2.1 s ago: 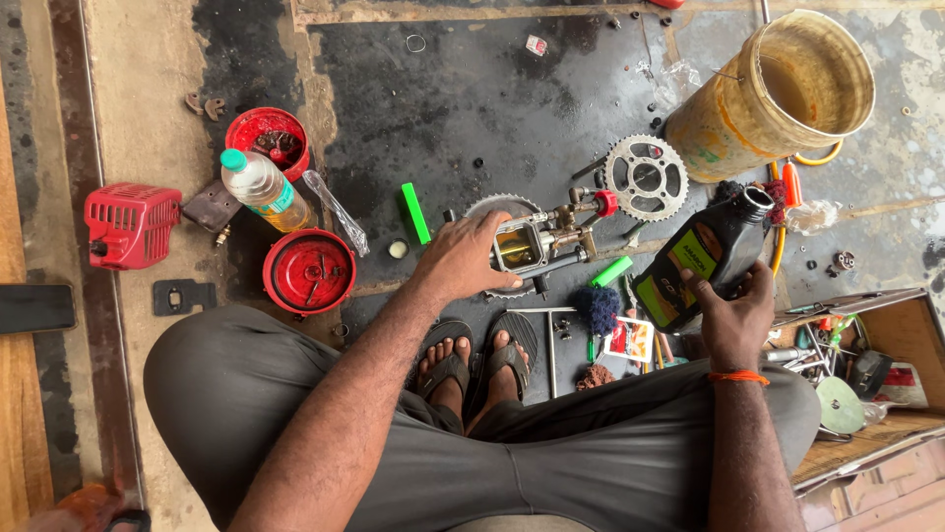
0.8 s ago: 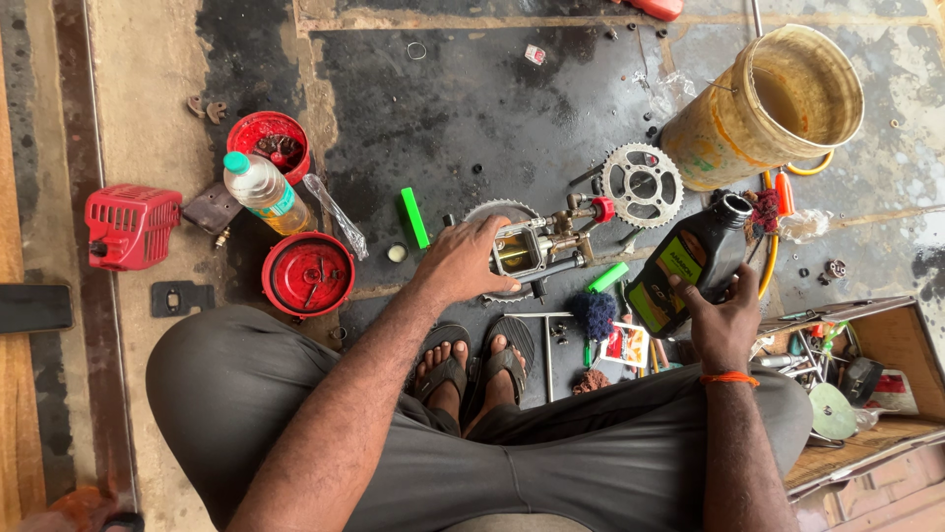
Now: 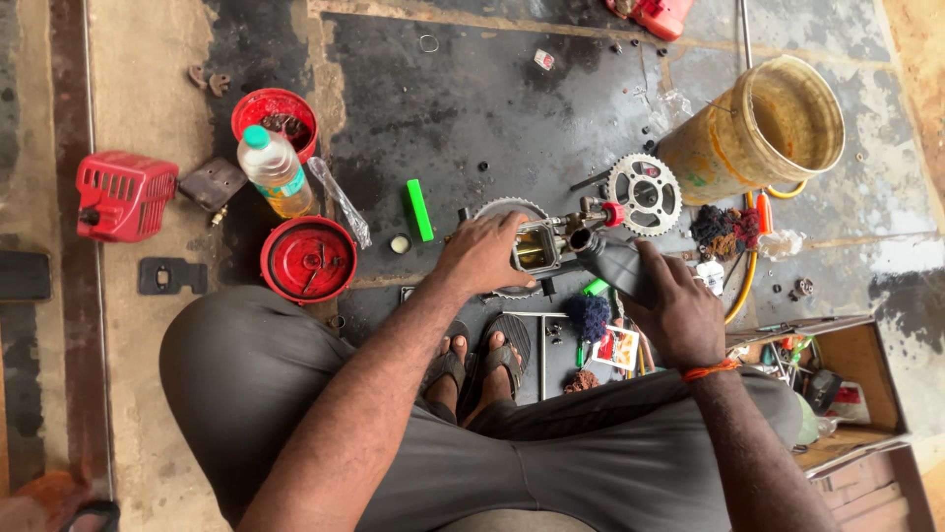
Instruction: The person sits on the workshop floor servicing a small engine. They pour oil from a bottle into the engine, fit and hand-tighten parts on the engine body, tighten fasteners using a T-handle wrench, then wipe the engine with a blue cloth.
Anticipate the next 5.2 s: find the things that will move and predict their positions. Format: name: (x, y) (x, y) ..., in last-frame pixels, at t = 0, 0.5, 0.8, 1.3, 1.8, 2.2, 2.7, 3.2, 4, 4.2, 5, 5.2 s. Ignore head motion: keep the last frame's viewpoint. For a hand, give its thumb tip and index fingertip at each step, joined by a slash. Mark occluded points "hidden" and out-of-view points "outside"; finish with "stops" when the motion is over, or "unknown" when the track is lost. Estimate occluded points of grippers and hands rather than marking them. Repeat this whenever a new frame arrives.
black oil bottle with green label: (620, 266) (620, 256) (625, 251) (631, 246) (634, 242) (635, 246) (633, 252) (664, 276) (706, 267) (684, 275) (692, 299) (655, 290)
black oil bottle cap: (400, 244) (400, 244) (400, 244) (400, 244) (400, 244) (400, 244) (400, 244) (468, 227) (678, 175) (774, 151) (735, 212) (724, 229)
small metal engine body: (543, 247) (535, 233) (541, 229) (551, 228) (555, 226) (561, 225) (573, 213) stops
left hand: (531, 288)/(522, 219) (541, 278)/(529, 211) (549, 274)/(538, 208) (556, 272)/(545, 206) (560, 270)/(548, 206) (560, 272)/(547, 203) (561, 213)/(514, 154) (434, 229)/(415, 212) (559, 62)/(526, 54) (737, 189)/(726, 142) (719, 294)/(745, 271) (711, 259)/(673, 205)
right hand: (623, 302)/(642, 238) (637, 291)/(631, 224) (650, 280)/(637, 214) (660, 276)/(645, 212) (662, 275)/(647, 208) (655, 280)/(651, 216) (635, 290)/(654, 225) (670, 308)/(698, 242) (698, 303)/(749, 239) (679, 312)/(730, 249) (662, 326)/(716, 249) (647, 329)/(698, 251)

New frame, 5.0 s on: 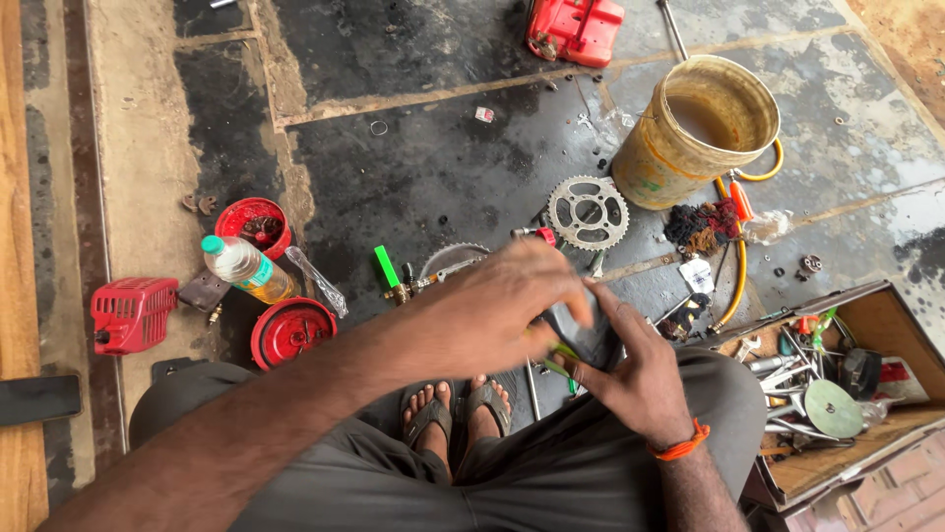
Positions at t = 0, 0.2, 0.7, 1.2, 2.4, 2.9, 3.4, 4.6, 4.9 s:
black oil bottle with green label: (583, 334) (554, 333) (553, 338) (535, 347) (109, 448) (34, 468) (45, 484) (56, 457) (56, 457)
black oil bottle cap: (526, 259) (523, 275) (530, 306) hidden hidden outside outside hidden hidden
square metal cover with yellow cap: (397, 359) (397, 359) (397, 359) (397, 359) (397, 359) (397, 359) hidden (398, 352) (425, 363)
left hand: (557, 331)/(578, 305) (555, 298)/(521, 253) (532, 338)/(560, 263) (520, 328)/(489, 275) (307, 393)/(287, 325) (52, 439)/outside (51, 477)/outside (280, 435)/(217, 442) (272, 389)/(186, 374)
right hand: (564, 364)/(593, 282) (557, 369)/(587, 285) (551, 375)/(574, 287) (543, 384)/(560, 288) unknown

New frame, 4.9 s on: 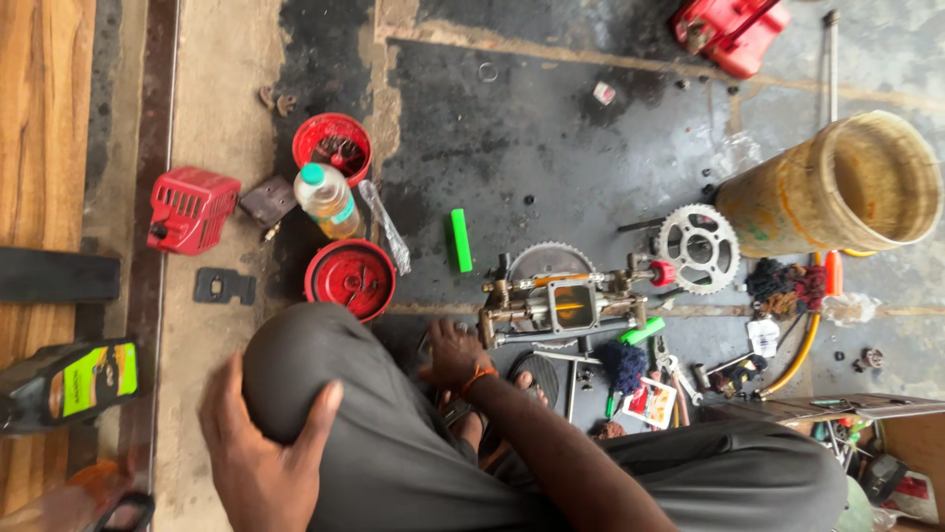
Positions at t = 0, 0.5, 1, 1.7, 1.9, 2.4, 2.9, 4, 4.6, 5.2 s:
square metal cover with yellow cap: (471, 364) (542, 424) (624, 417) (640, 340) (598, 307) (577, 302) stops
left hand: (341, 384)/(253, 344) (560, 343)/(560, 251) (551, 336)/(560, 263) (557, 340)/(563, 263) (556, 338)/(564, 264) (547, 323)/(569, 264) (545, 312)/(570, 266) (544, 324)/(569, 270) (535, 321)/(562, 275) (536, 321)/(562, 271)
right hand: (420, 369)/(431, 326) (541, 406)/(513, 403) (637, 412)/(595, 385) (671, 326)/(634, 288) (586, 306)/(627, 264) (552, 304)/(588, 279) (549, 307)/(584, 284) (711, 265)/(700, 262) (573, 368)/(596, 353) (568, 372)/(572, 373)

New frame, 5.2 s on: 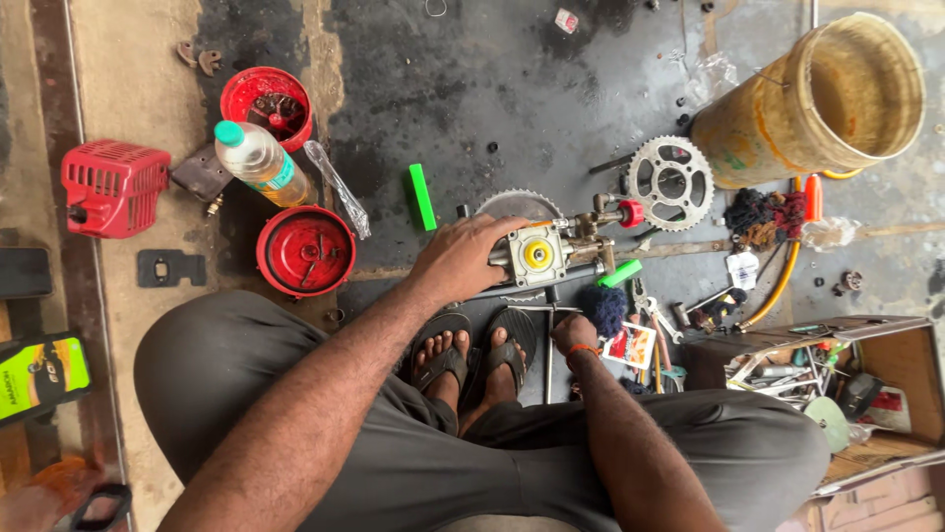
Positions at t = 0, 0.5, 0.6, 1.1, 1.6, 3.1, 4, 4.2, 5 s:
small dark screws: hidden (536, 340) (538, 344) (522, 355) (515, 346) (565, 270) (561, 264) hidden hidden
right hand: (547, 324)/(551, 325) (545, 330)/(542, 322) (547, 335)/(543, 325) (520, 344)/(511, 344) (505, 341)/(501, 354) (568, 274)/(576, 268) (552, 259)/(574, 266) (551, 257)/(578, 269) (555, 264)/(576, 267)

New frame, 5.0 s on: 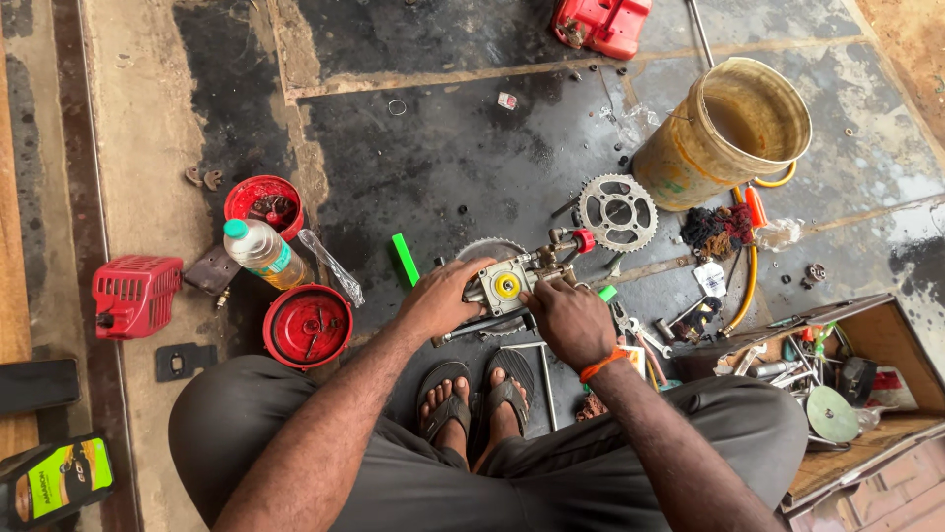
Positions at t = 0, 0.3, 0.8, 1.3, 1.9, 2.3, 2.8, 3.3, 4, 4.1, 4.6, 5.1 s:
small dark screws: hidden hidden hidden hidden hidden (529, 299) (590, 306) (584, 305) (497, 266) hidden hidden hidden
right hand: (524, 298)/(544, 299) (525, 299)/(546, 308) (522, 299)/(543, 302) (525, 298)/(545, 308) (526, 299)/(544, 302) (537, 293)/(546, 301) (586, 311)/(581, 317) (588, 298)/(578, 307) (502, 271)/(503, 259) (498, 271)/(498, 261) (489, 277)/(490, 269) (489, 278)/(489, 270)

